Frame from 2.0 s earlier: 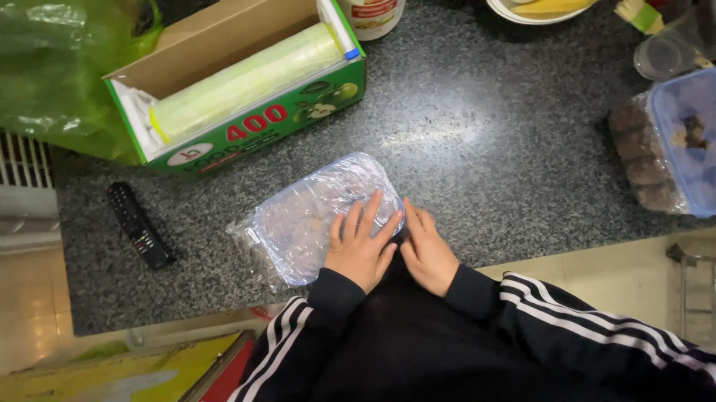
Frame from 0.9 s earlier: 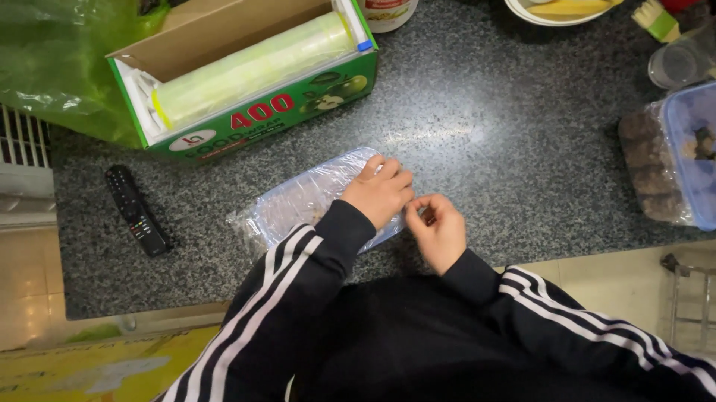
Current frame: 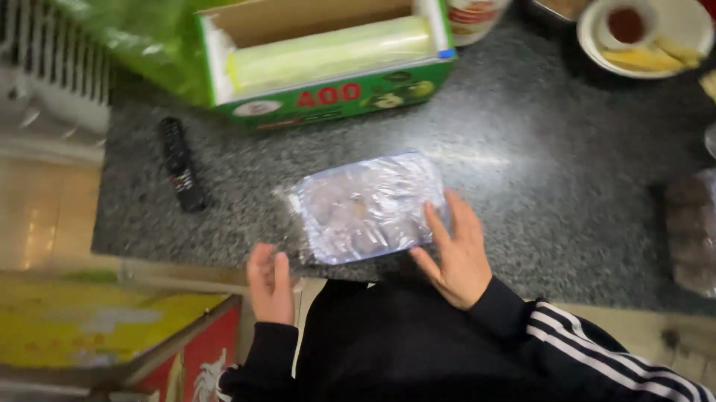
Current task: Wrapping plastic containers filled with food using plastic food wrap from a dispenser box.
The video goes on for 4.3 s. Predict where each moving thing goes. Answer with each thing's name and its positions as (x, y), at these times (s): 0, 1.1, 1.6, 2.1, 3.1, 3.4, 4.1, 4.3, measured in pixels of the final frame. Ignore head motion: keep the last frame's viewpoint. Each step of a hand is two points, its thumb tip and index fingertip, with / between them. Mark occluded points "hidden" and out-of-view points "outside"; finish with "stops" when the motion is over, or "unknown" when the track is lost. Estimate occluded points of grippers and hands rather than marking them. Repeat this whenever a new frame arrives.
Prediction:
film-wrapped food container with blue lid: (373, 208) (350, 211) (352, 211) (347, 213) (366, 211) (357, 210) (362, 209) (367, 204)
left hand: (284, 258)/(267, 246) (296, 226)/(296, 207) (328, 244)/(298, 214) (368, 258)/(336, 214) (366, 240)/(346, 196) (331, 200)/(298, 164) (343, 227)/(331, 189) (358, 221)/(351, 179)
right hand: (410, 248)/(421, 207) (311, 234)/(294, 200) (316, 228)/(293, 199) (388, 178)/(372, 152) (411, 194)/(407, 171) (386, 181)/(393, 140) (401, 211)/(385, 185) (351, 223)/(351, 178)

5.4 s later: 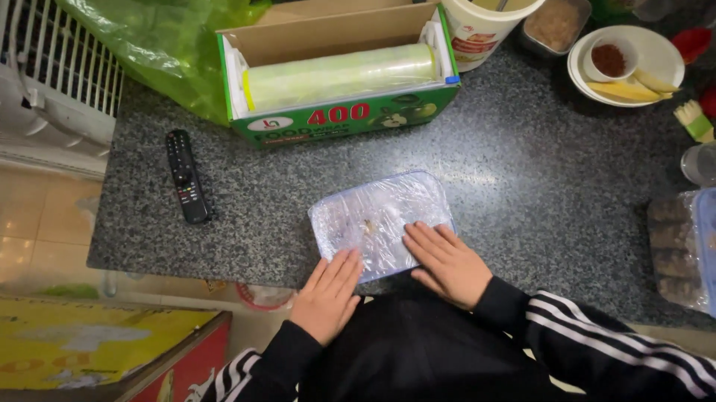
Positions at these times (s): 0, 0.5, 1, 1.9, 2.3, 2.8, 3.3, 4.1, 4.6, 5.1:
film-wrapped food container with blue lid: (381, 227) (380, 228) (366, 224) (402, 200) (397, 179) (388, 192) stops
clear plastic tub of meat patties: (686, 251) (686, 251) (686, 251) (686, 251) (684, 248) (579, 235) (547, 230) (552, 233) stops
blue plastic lid with a hole: (706, 248) (706, 248) (706, 248) (706, 248) outside (603, 234) (564, 224) stops
used piece of cling film: hidden hidden outside outside outside (618, 235) (573, 227) stops
left hand: (356, 293)/(362, 262) (320, 264)/(312, 251) (312, 250)/(303, 242) (462, 244)/(481, 212) (455, 201)/(452, 167) (530, 231)/(512, 225) (497, 245)/(483, 242) (516, 248)/(501, 244) (515, 236)/(498, 232) (521, 238)/(502, 235)
right hand: (413, 273)/(404, 240) (461, 226)/(458, 231) (443, 232)/(444, 240) (675, 319)/(660, 319) outside (673, 277)/(686, 259) (645, 256)/(642, 238) (642, 277)/(627, 279) (632, 271)/(632, 275) (637, 273)/(630, 276)

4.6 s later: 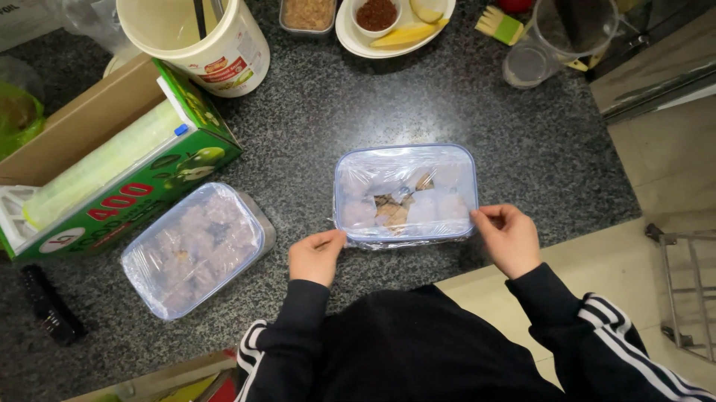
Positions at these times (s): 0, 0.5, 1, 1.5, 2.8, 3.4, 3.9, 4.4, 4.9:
blue plastic lid with a hole: (405, 192) (403, 193) (405, 199) (409, 195) (524, 175) (627, 115) (513, 95) (411, 103) (551, 230)
used piece of cling film: (403, 195) (401, 197) (404, 202) (404, 198) (483, 164) (507, 270) (270, 288) (227, 324) (72, 304)
left hand: (344, 231)/(336, 230) (340, 233)/(334, 234) (344, 234)/(345, 252) (341, 235)/(350, 249) (520, 223)/(508, 233) (527, 298)/(535, 272) (287, 330)/(282, 304) (172, 342)/(183, 328) (104, 288)/(91, 270)
right hand: (474, 213)/(481, 214) (473, 215)/(477, 217) (467, 222)/(480, 250) (473, 197)/(481, 219) (561, 221)/(550, 225) (674, 208)/(668, 193) (520, 177)/(522, 187) (445, 189)/(441, 192) (550, 249)/(555, 242)

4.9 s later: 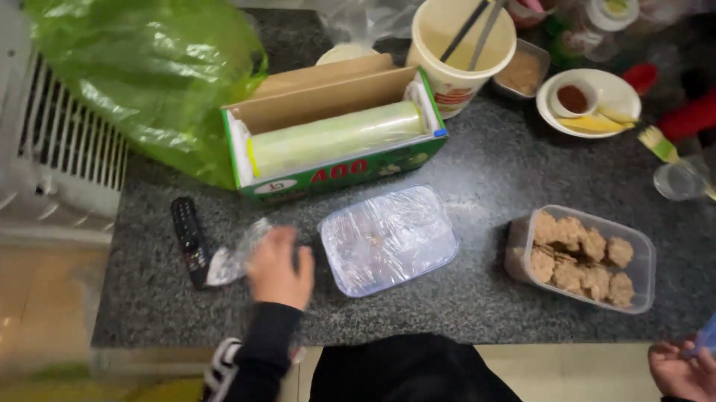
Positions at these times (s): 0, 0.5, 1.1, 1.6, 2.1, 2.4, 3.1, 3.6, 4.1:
film-wrapped food container with blue lid: (388, 240) (443, 212) (511, 159) stops
clear plastic tub of meat patties: (584, 259) (584, 259) (584, 259) (585, 261) (397, 283) (384, 285) (387, 283) (377, 289) (368, 289)
blue plastic lid with a hole: (707, 333) outside (642, 282) (666, 254) stops
used piece of cling film: (237, 256) (215, 253) stops
left hand: (303, 251)/(292, 230) (385, 222)/(368, 208) (451, 193)/(426, 183) (534, 262)/(508, 249) (342, 307)/(337, 296) (286, 275)/(279, 261) (327, 288)/(325, 279) (314, 295)/(312, 289) (261, 170)/(253, 172)
right hand: (701, 350)/(703, 345) (688, 353)/(692, 348) (669, 330)/(655, 329) (654, 266)/(623, 273) (463, 270)/(455, 260) (467, 233)/(467, 219) (426, 119)/(439, 125) (414, 130)/(435, 125) (411, 128)/(429, 131)

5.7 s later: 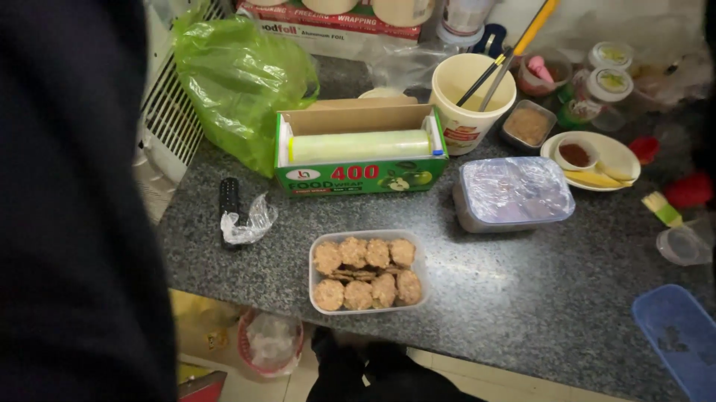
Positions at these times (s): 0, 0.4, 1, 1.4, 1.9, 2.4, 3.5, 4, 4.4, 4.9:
blue plastic lid with a hole: (679, 337) (679, 337) (679, 337) (679, 337) (679, 337) (679, 337) (679, 337) (582, 318) (498, 301) (384, 279)
long sheet of cling film: hidden (422, 142) (379, 333) (372, 296) (369, 279) (365, 268) (361, 226) stops

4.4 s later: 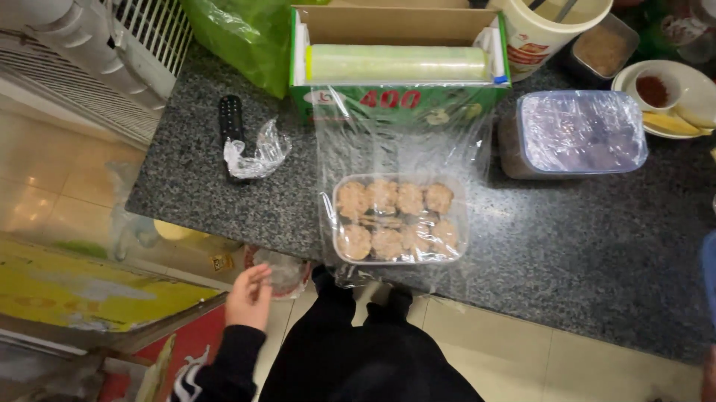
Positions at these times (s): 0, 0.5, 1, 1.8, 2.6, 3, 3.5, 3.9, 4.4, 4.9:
blue plastic lid with a hole: (535, 262) (420, 232) (403, 218) (396, 219) (399, 209) (401, 206) (404, 206) (398, 206) stops
left hand: (265, 285)/(267, 270) (319, 241)/(321, 209) (332, 237)/(331, 203) (338, 235)/(338, 203) (344, 233)/(344, 197) (376, 222)/(360, 183) (398, 219)/(374, 172) (399, 218)/(375, 171) (393, 229)/(392, 185) (394, 228)/(394, 185)

